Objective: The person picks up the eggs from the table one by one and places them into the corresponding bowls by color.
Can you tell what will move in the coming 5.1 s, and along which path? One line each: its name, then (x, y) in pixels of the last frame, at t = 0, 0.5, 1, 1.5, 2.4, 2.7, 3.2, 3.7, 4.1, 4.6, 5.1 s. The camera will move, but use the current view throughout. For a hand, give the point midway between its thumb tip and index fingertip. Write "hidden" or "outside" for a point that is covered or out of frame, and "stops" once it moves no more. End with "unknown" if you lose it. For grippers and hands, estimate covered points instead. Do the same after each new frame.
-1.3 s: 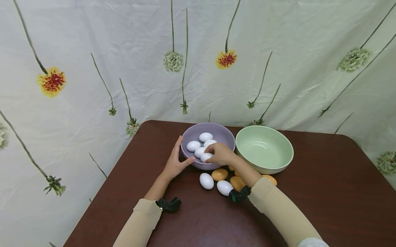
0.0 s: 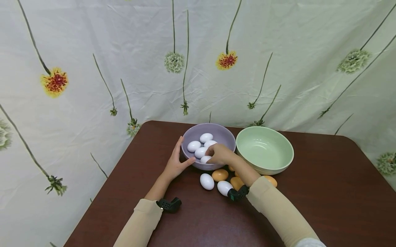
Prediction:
white egg: (225, 188) (225, 188) (225, 188) (225, 188) (225, 188) (225, 188) (225, 188) (225, 188) (224, 189) (222, 190) (218, 198)
right hand: (199, 160) (197, 156) (199, 149) (204, 150) (212, 164) (213, 171) (215, 178) (215, 181) (214, 183) (211, 187) (206, 195)

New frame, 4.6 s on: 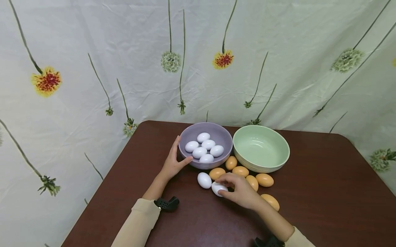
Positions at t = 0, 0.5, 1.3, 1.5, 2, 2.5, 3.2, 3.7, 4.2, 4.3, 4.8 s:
white egg: (220, 189) (216, 197) (215, 200) (215, 199) (216, 193) (216, 181) (211, 164) (209, 153) (208, 149) (207, 149) (206, 146)
right hand: (208, 186) (204, 194) (202, 198) (203, 198) (204, 190) (203, 179) (200, 162) (199, 152) (196, 147) (196, 146) (196, 143)

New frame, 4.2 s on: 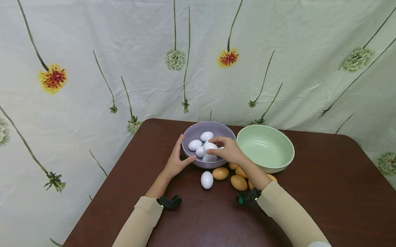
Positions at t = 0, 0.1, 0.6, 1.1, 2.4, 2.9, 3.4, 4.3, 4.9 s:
right hand: (200, 146) (200, 145) (199, 142) (199, 144) (201, 149) (201, 146) (203, 140) (204, 150) (203, 161)

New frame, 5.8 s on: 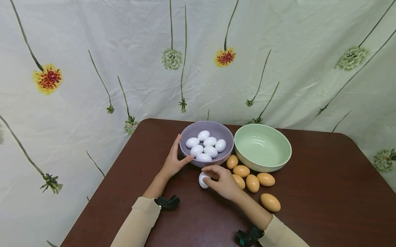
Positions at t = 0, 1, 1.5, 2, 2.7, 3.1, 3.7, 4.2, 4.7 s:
white egg: (205, 180) (202, 183) (200, 186) (201, 183) (198, 167) (198, 155) (203, 145) (208, 142) (205, 140)
right hand: (195, 174) (191, 181) (187, 185) (188, 181) (185, 165) (187, 154) (191, 143) (196, 140) (194, 137)

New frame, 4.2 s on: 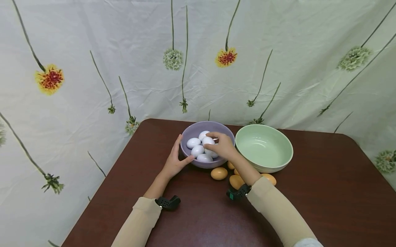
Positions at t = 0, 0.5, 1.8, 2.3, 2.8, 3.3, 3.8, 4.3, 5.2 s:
right hand: (197, 140) (195, 138) (193, 146) (194, 148) (196, 144) (199, 137) (205, 137) (210, 135) (237, 136)

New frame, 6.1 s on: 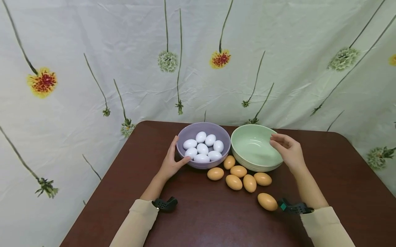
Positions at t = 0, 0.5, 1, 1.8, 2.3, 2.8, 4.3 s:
left hand: (177, 146) (176, 146) (176, 146) (176, 148) (183, 166) (203, 176) (215, 175)
right hand: (262, 138) (275, 144) (274, 151) stops

